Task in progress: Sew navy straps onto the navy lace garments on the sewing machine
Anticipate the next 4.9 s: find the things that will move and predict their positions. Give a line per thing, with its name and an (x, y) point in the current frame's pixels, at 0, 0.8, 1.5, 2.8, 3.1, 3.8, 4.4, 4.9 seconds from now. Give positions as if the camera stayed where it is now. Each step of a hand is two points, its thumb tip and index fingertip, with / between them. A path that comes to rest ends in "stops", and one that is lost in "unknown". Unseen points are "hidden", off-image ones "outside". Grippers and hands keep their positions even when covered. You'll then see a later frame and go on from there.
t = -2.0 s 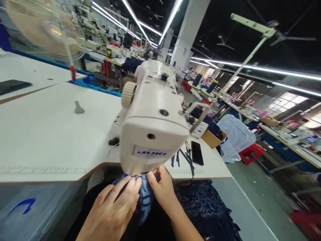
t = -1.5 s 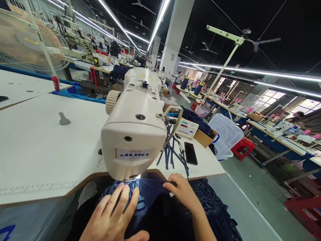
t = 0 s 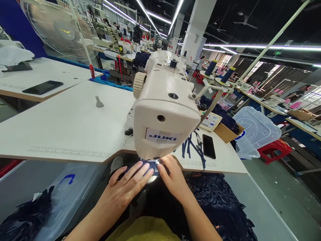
navy lace garment: (152, 175) (150, 172) (150, 171) (133, 199) (164, 193) (168, 195) (143, 207) (149, 207)
left hand: (137, 184)/(153, 173) (135, 181)/(152, 170) (136, 180)/(153, 169) (114, 197)/(105, 208) (74, 213)/(61, 230) outside (139, 195)/(141, 197) (140, 201)/(147, 193)
right hand: (160, 166)/(157, 160) (160, 161)/(152, 162) (160, 160)/(153, 163) (155, 176)/(159, 173) unknown

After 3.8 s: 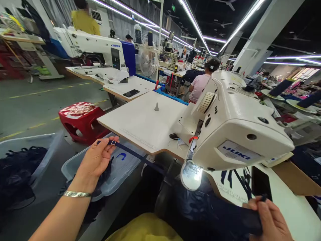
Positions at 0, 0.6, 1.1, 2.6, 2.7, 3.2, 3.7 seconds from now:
navy lace garment: (211, 211) (189, 206) (195, 209) (185, 203) (189, 206) (189, 209) (194, 209)
left hand: (114, 140)/(113, 144) (186, 192)/(185, 195) (187, 199)/(192, 195) (189, 203)/(185, 205) (190, 205)/(184, 210) (190, 205)/(189, 209) (191, 206)/(193, 205)

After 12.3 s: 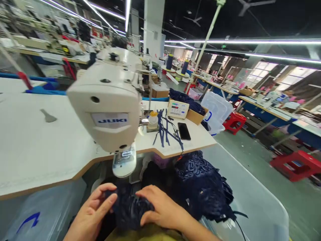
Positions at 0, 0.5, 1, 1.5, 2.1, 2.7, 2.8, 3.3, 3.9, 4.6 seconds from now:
navy lace garment: (129, 206) (127, 205) (135, 190) (140, 190) (142, 189) (140, 187) (140, 186) (138, 186) (135, 186) (135, 184)
left hand: (118, 195)/(116, 190) (106, 193)/(110, 182) (117, 185)/(122, 175) (115, 182)/(127, 168) (115, 180)/(125, 165) (113, 180)/(124, 165) (114, 180)/(124, 165) (118, 180)/(122, 164) (118, 177)/(121, 164) (66, 184)/(67, 182)
right hand: (137, 224)/(135, 194) (125, 203)/(128, 207) (135, 169)/(137, 173) (137, 158)/(133, 153) (134, 157)/(129, 157) (133, 154)/(132, 161) (133, 154)/(132, 161) (133, 155)/(130, 161) (135, 155)/(133, 153) (140, 161)/(141, 162)

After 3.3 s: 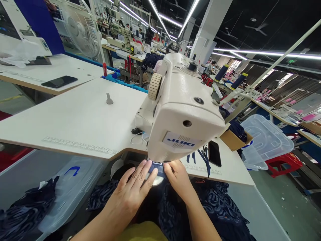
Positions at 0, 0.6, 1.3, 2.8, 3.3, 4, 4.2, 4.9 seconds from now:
navy lace garment: (166, 204) (162, 202) (165, 202) (162, 198) (163, 189) (156, 198) (159, 199) (167, 197)
navy strap: hidden hidden hidden hidden hidden (205, 140) (188, 159) (192, 149)
left hand: (148, 185)/(156, 171) (150, 183)/(156, 170) (113, 170)/(114, 168) (141, 183)/(159, 171) (137, 182)/(158, 171) (141, 191)/(156, 183) (158, 224)/(161, 179) (149, 194)/(157, 180)
right hand: (166, 163)/(162, 169) (168, 164)/(165, 160) (173, 176)/(173, 176) (168, 159)/(167, 164) (176, 157)/(174, 157) (207, 147)/(206, 152) (192, 150)/(187, 155) (192, 150)/(191, 156)

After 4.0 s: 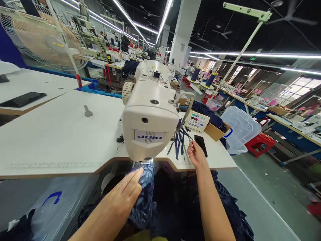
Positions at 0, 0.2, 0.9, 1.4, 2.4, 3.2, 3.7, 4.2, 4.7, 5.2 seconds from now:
navy lace garment: (144, 197) (147, 197) (155, 194) (155, 195) (150, 197) (149, 195) (150, 193) (150, 192) (151, 191) (152, 187)
navy strap: (188, 136) (173, 156) (178, 147) (197, 147) (166, 165) (162, 164) (162, 160) (162, 161) hidden hidden
left hand: (129, 194)/(144, 184) (149, 220)/(148, 178) (137, 195)/(145, 181) (135, 194)/(147, 180) (133, 192)/(141, 183) (131, 195)/(142, 183) (132, 195)/(148, 187) (133, 193)/(149, 184) (138, 189)/(152, 180) (146, 183)/(152, 172)
right hand: (190, 141)/(190, 146) (176, 147)/(173, 152) (178, 148)/(178, 153) (196, 122)/(193, 126) (157, 168)/(158, 167) (151, 169)/(153, 169) (150, 168)/(152, 168) (150, 168)/(152, 169) (153, 160)/(153, 162) (151, 157)/(147, 162)

